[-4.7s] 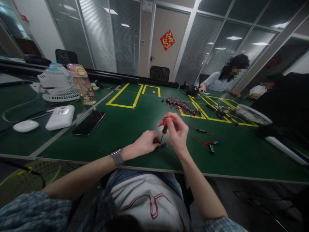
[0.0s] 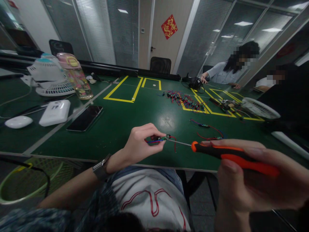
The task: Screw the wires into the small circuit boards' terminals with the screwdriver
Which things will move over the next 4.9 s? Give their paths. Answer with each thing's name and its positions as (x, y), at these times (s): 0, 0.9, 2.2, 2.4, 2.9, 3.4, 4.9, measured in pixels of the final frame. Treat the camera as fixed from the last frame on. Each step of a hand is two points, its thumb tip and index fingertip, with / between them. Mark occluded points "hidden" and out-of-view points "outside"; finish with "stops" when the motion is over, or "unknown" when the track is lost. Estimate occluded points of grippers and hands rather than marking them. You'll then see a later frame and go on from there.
orange and black screwdriver: hidden (172, 128) (168, 128) (167, 127) (168, 127) (165, 127) (163, 126)
small green circuit board with red and blue wires: (165, 138) (160, 140) stops
left hand: (163, 140)/(166, 137) (159, 142)/(161, 140) (157, 141)/(158, 140) stops

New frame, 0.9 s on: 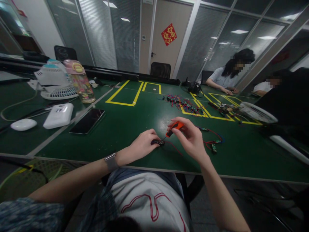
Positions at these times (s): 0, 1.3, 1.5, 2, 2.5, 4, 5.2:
orange and black screwdriver: (172, 131) (168, 131) (167, 130) (167, 130) (165, 130) (163, 129) (163, 128)
right hand: (174, 129)/(170, 122) (170, 125)/(167, 124) (170, 124)/(166, 119) (170, 125)/(167, 123) (172, 123)/(166, 121) (165, 118)/(162, 121) (166, 113)/(163, 118)

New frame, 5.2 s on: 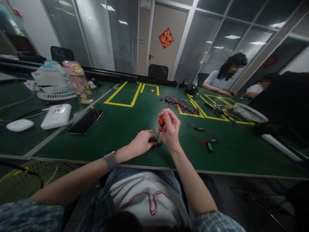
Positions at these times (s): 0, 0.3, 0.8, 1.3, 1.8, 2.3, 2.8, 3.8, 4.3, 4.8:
left hand: (156, 143)/(157, 143) (156, 143)/(157, 143) (156, 144)/(157, 143) (156, 143)/(158, 144) (156, 143)/(159, 144) (156, 143)/(159, 143) (156, 143)/(158, 144) (156, 143)/(158, 143) (156, 143)/(158, 143) (162, 132)/(161, 127)
right hand: (164, 112)/(161, 116) (164, 112)/(160, 117) (165, 111)/(162, 117) (165, 111)/(163, 115) (166, 111)/(163, 115) (167, 111)/(162, 115) (167, 109)/(161, 113) (169, 112)/(165, 113) (164, 116)/(163, 117) (161, 118)/(160, 113)

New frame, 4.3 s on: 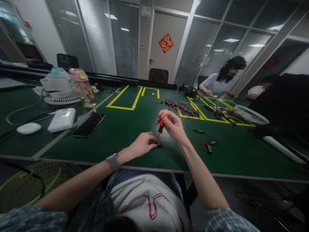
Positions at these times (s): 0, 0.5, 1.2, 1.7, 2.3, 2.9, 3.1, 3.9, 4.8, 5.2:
left hand: (156, 145)/(158, 145) (161, 134)/(161, 129) (161, 124)/(169, 117) (164, 121)/(171, 117) (165, 120)/(170, 116) (164, 119)/(168, 115) (163, 118)/(167, 114) (162, 118)/(165, 116) (162, 118)/(170, 115) (165, 120)/(168, 117)
right hand: (163, 118)/(161, 119) (160, 120)/(159, 116) (165, 126)/(165, 118) (157, 146)/(155, 144) (161, 147)/(156, 143) (159, 148)/(157, 142) (159, 148)/(157, 142) (157, 146)/(155, 145) stops

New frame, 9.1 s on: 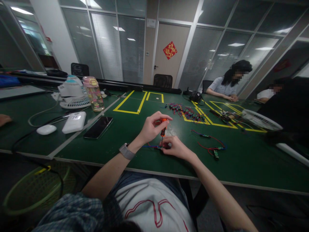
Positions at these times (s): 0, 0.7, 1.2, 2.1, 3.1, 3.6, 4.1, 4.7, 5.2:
left hand: (170, 122)/(172, 122) (169, 121)/(172, 122) (168, 120)/(174, 118) (170, 123)/(172, 121) (165, 117)/(171, 117) (167, 120)/(170, 119) (169, 122)/(170, 120) (169, 121)/(171, 118) (166, 119)/(172, 116)

